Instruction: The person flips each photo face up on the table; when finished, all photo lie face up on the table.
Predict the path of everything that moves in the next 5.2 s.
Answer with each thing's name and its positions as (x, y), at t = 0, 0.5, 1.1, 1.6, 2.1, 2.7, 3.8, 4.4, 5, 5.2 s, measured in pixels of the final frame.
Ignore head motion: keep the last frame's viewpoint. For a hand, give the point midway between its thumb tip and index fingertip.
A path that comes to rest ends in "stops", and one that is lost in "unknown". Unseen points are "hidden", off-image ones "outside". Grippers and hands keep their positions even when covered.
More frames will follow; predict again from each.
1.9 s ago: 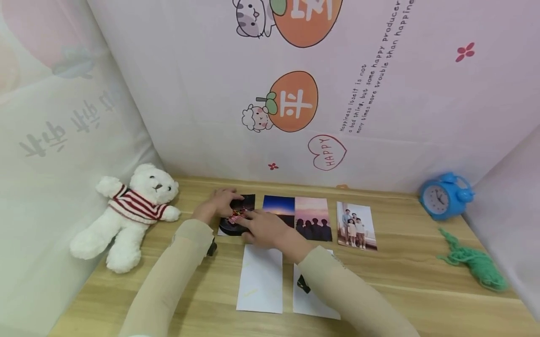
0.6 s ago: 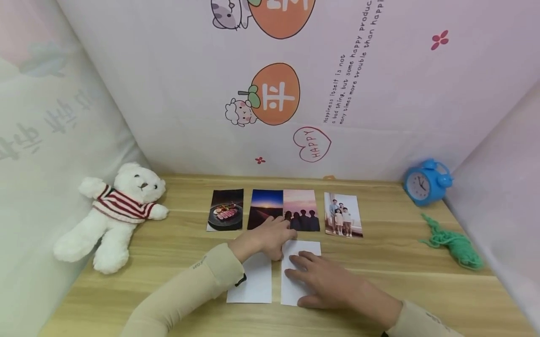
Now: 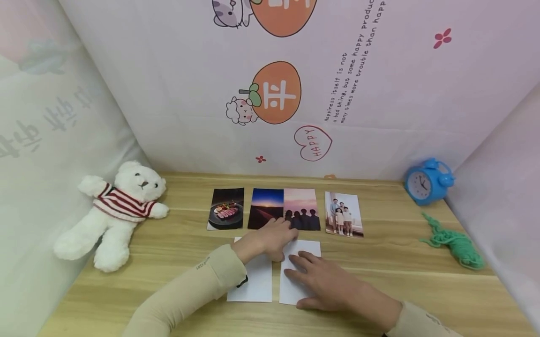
photo of group in front of a building: (300, 272) (301, 272) (301, 272) (302, 271) (304, 274) (303, 264) (302, 260) (301, 265) stops
left hand: (296, 250) (294, 249) (294, 248) (298, 241) (299, 242) (301, 229) (307, 240) (309, 247) (305, 256) (304, 257)
right hand: (295, 288) (296, 289) (296, 289) (296, 289) (293, 295) (298, 280) (307, 276) (306, 284) (306, 287) (305, 290)

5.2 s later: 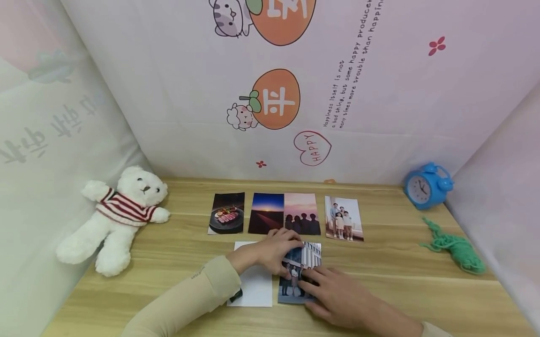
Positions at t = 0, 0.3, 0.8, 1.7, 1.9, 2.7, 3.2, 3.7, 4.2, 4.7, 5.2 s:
left hand: (304, 261) (305, 262) (305, 262) (260, 253) (254, 254) (254, 256) (254, 251) (253, 241) (252, 243) (252, 236) (249, 235)
right hand: (305, 293) (306, 297) (304, 298) (278, 298) (263, 303) (254, 300) (255, 299) (253, 301) (240, 301) (241, 303) (243, 287)

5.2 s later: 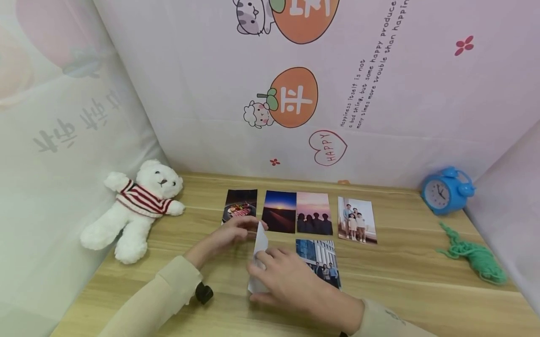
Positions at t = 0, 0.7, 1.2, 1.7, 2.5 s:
photo of ramen bowl with egg: (259, 260) (263, 265) (264, 273) (265, 273) hidden
left hand: (262, 232) (272, 245) (269, 257) (268, 264) unknown
right hand: (256, 283) (264, 279) (269, 290) (265, 297) unknown

